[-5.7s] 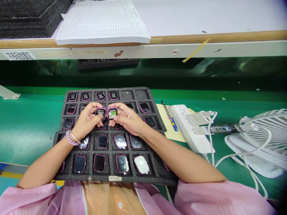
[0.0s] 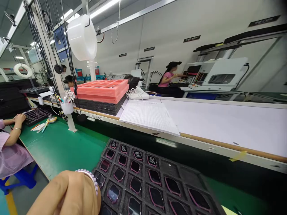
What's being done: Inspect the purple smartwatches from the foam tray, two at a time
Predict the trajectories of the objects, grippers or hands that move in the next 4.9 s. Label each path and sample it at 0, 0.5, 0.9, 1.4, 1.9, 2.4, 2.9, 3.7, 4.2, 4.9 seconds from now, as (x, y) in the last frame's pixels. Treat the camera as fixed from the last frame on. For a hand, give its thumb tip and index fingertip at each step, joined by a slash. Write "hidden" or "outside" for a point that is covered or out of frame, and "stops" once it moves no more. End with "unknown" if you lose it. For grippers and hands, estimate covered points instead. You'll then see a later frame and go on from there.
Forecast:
purple smartwatch: hidden hidden hidden (155, 131) (156, 132) (157, 133) (161, 136) (154, 174) (155, 144) (160, 126)
purple smartwatch: hidden hidden hidden (177, 136) (175, 137) (174, 137) (180, 140) (174, 183) (172, 150) (180, 131)

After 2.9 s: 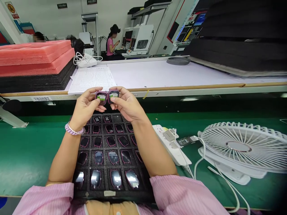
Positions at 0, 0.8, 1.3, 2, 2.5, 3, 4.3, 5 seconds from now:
purple smartwatch: (102, 98) (102, 131) (100, 107) (98, 89) (102, 150) (102, 145) hidden hidden
purple smartwatch: (114, 96) (115, 136) (113, 112) (114, 94) (115, 159) (113, 151) hidden hidden
left hand: (101, 100)/(102, 88) (104, 138)/(102, 123) (101, 116)/(100, 99) (104, 100)/(99, 78) (108, 160)/(104, 141) (108, 153)/(102, 137) unknown
right hand: (109, 98)/(110, 90) (113, 137)/(109, 124) (112, 114)/(109, 100) (111, 99)/(109, 81) (115, 157)/(110, 141) (114, 154)/(110, 137) unknown

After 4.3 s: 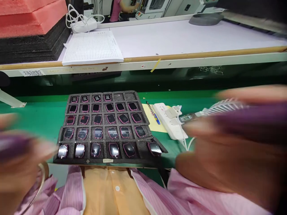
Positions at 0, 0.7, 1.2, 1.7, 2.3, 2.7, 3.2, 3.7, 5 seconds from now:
purple smartwatch: hidden hidden (103, 102) (117, 93) (118, 97) stops
purple smartwatch: hidden hidden (118, 105) (128, 92) (129, 94) stops
purple smartwatch: (73, 109) (73, 109) (73, 109) (73, 109) (73, 110) (73, 110) (79, 102) (95, 108) (94, 107)
purple smartwatch: (85, 108) (85, 108) (85, 108) (85, 108) (84, 109) (84, 110) (91, 105) (103, 110) (106, 107)

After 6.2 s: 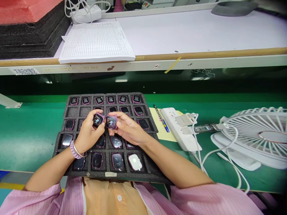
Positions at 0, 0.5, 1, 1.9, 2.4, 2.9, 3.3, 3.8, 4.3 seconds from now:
purple smartwatch: (98, 119) (98, 120) (98, 120) (102, 118) (104, 119) (104, 120) (104, 119) (106, 121) (107, 122)
purple smartwatch: (111, 122) (111, 122) (111, 121) (114, 119) (115, 119) stops
left hand: (103, 123)/(102, 112) (103, 123)/(102, 112) (103, 123)/(102, 112) (105, 120)/(102, 110) (106, 123)/(102, 113) (109, 123)/(103, 114) (107, 123)/(103, 114) (106, 117)/(106, 115) (107, 123)/(106, 115)
right hand: (116, 123)/(109, 115) (116, 123)/(109, 115) (116, 123)/(109, 114) (114, 125)/(111, 112) (113, 124)/(110, 113) (113, 125)/(111, 113) (114, 126)/(111, 113) (115, 116)/(112, 114) (114, 124)/(112, 114)

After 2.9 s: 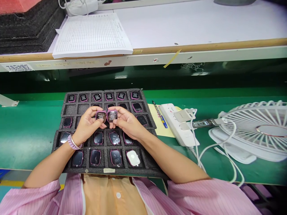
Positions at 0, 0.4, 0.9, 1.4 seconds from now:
left hand: (106, 120)/(101, 111) (104, 119)/(101, 111) (103, 114)/(103, 112) (105, 119)/(104, 112)
right hand: (111, 122)/(108, 110) (111, 123)/(108, 110) (113, 112)/(110, 111) (111, 121)/(110, 111)

